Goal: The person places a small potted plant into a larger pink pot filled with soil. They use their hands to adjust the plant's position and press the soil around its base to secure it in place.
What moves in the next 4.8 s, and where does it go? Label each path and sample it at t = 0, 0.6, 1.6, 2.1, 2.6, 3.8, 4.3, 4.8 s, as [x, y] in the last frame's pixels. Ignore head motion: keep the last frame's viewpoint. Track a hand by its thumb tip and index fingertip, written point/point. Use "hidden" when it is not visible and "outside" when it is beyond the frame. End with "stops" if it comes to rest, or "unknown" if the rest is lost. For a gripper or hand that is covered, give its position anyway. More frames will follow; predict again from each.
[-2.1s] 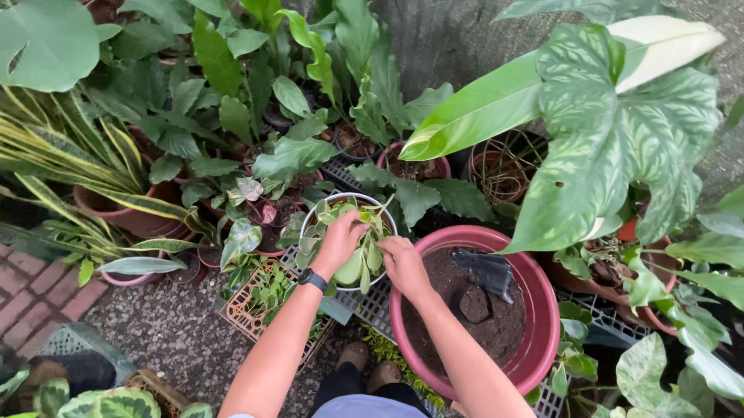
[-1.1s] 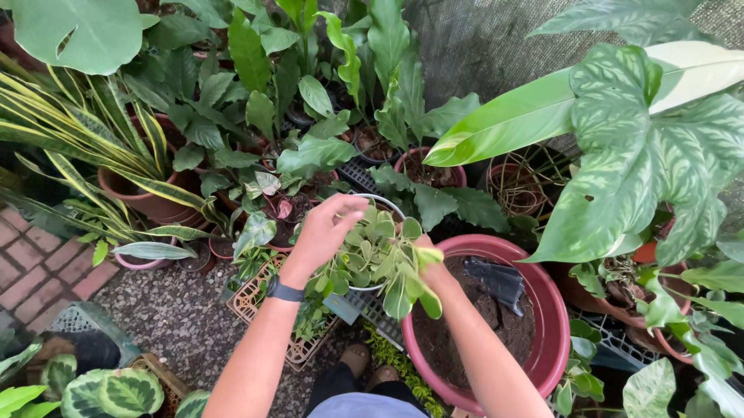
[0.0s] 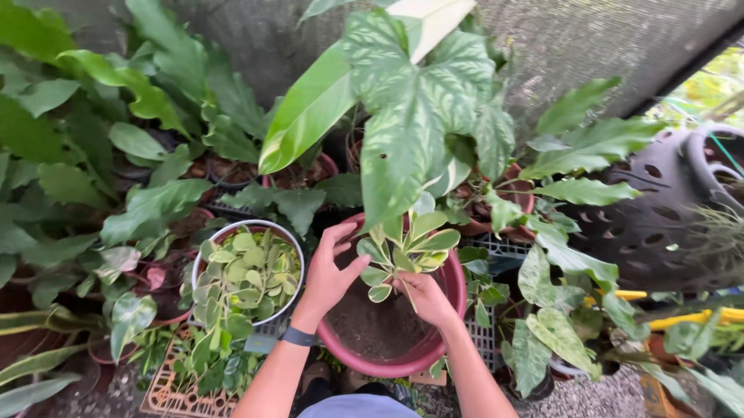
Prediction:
variegated peperomia cuttings: [403, 250] [416, 253] [429, 240] [437, 245] [432, 243] [444, 226] stops
left hand: [366, 257]/[354, 225] [408, 282]/[412, 248] [415, 262]/[414, 234] [414, 272]/[402, 250] [423, 262]/[407, 238] [444, 244]/[432, 243] [451, 249]/[441, 253] [444, 248]/[433, 250]
right hand: [396, 283]/[387, 282] [410, 285]/[403, 278] [412, 277]/[415, 261] [416, 283]/[420, 270] [410, 281]/[422, 260] [418, 270]/[424, 252] [428, 269]/[430, 255] [419, 278]/[422, 266]

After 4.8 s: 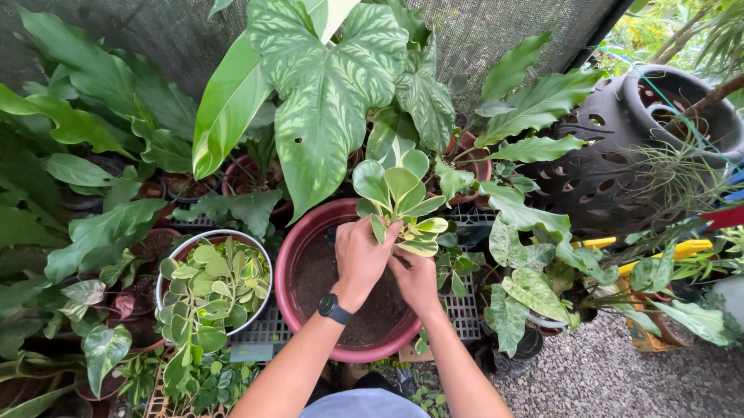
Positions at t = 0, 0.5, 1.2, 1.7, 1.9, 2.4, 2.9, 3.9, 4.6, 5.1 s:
variegated peperomia cuttings: [398, 206] [393, 210] [372, 237] [373, 246] [370, 246] stops
left hand: [400, 224]/[391, 228] [390, 227]/[381, 227] [365, 250]/[360, 248] [365, 256]/[358, 255] [362, 259]/[355, 257] stops
right hand: [388, 258]/[390, 246] [376, 258]/[378, 241] [372, 306]/[379, 266] [358, 329]/[366, 299] [373, 321]/[367, 306] [386, 275]/[380, 268] [374, 257]/[368, 260] [380, 278]/[367, 264] [369, 270]/[367, 254] [382, 265]/[382, 257]

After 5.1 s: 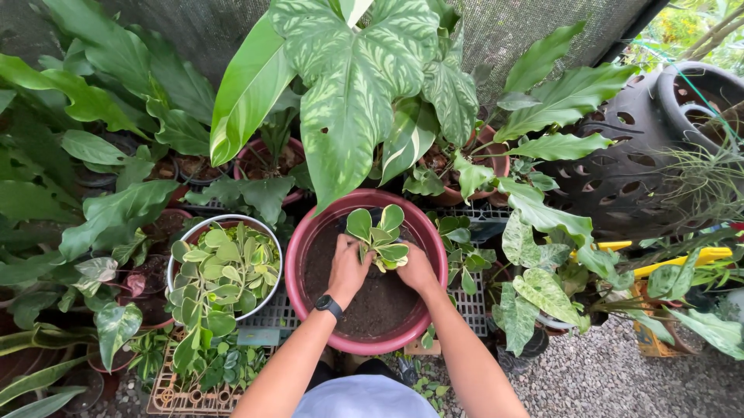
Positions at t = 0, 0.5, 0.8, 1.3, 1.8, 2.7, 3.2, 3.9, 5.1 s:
right hand: [393, 256]/[392, 248] [409, 242]/[417, 243] [422, 249]/[422, 247] [436, 320]/[434, 324] [364, 336]/[361, 312] [381, 244]/[376, 241] [376, 249]/[369, 240] [372, 319]/[384, 289] [379, 286]/[373, 270]

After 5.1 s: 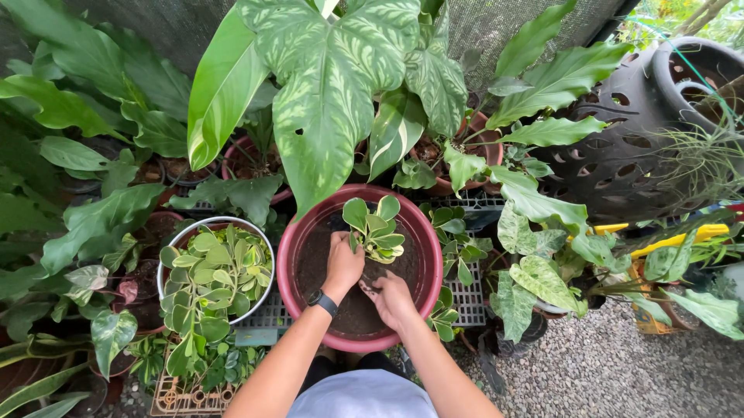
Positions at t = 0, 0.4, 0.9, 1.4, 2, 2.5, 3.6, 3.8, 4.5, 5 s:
left hand: [360, 245]/[356, 233] [361, 247]/[358, 234] [361, 249]/[359, 234] [363, 250]/[362, 235] [359, 249]/[359, 237] [359, 249]/[359, 236] [355, 250]/[352, 239] [356, 251]/[349, 233] [354, 266]/[358, 246] [357, 265]/[360, 251]
right hand: [374, 281]/[368, 265] [385, 284]/[370, 262] [391, 285]/[373, 270] [387, 279]/[376, 267] [387, 279]/[383, 268] [387, 303]/[385, 292] [380, 253]/[375, 248] [375, 249]/[368, 241] [389, 264]/[383, 253] [388, 260]/[381, 253]

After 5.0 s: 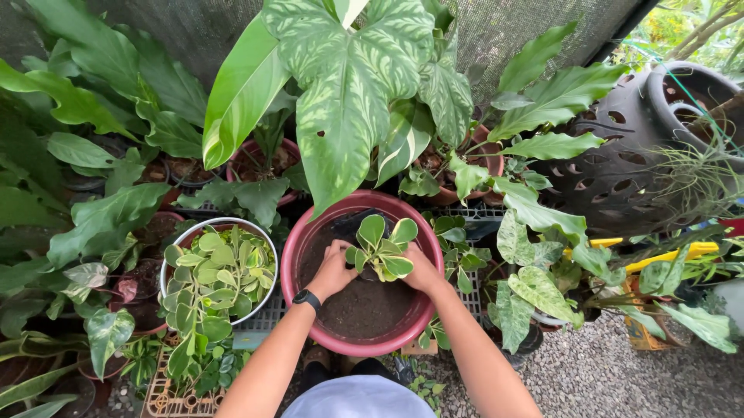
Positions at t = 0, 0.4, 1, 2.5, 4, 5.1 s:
left hand: [358, 271]/[361, 257] [357, 270]/[363, 258] [354, 273]/[362, 258] [346, 267]/[351, 257] [358, 249]/[359, 242] [357, 269]/[354, 239]
right hand: [390, 267]/[383, 259] [378, 274]/[375, 264] [375, 268]/[370, 261] [378, 260]/[382, 242] [375, 259]/[374, 252] [381, 273]/[381, 268]

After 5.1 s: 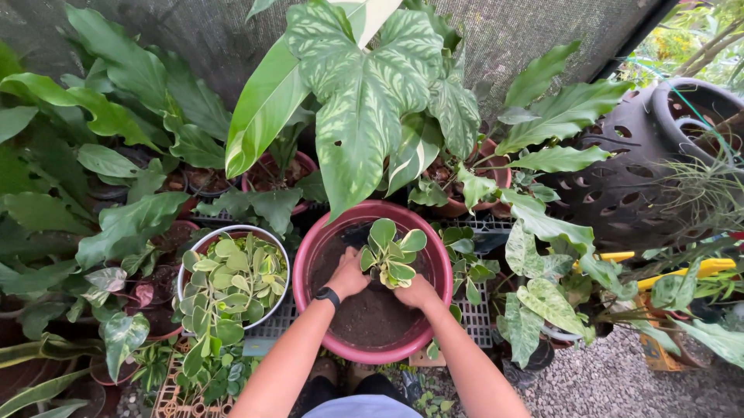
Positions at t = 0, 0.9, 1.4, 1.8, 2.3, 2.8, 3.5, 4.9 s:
left hand: [369, 278]/[366, 249] [373, 286]/[369, 258] [365, 294]/[366, 288] [363, 283]/[359, 274] [368, 270]/[355, 272] [358, 273]/[356, 273] [362, 269]/[359, 271] [366, 276]/[368, 266]
right hand: [391, 283]/[392, 279] [393, 296]/[391, 289] [397, 275]/[389, 271] [383, 319]/[393, 314] [336, 337]/[337, 322] [360, 287]/[352, 282] [378, 284]/[377, 273] [392, 286]/[388, 276]

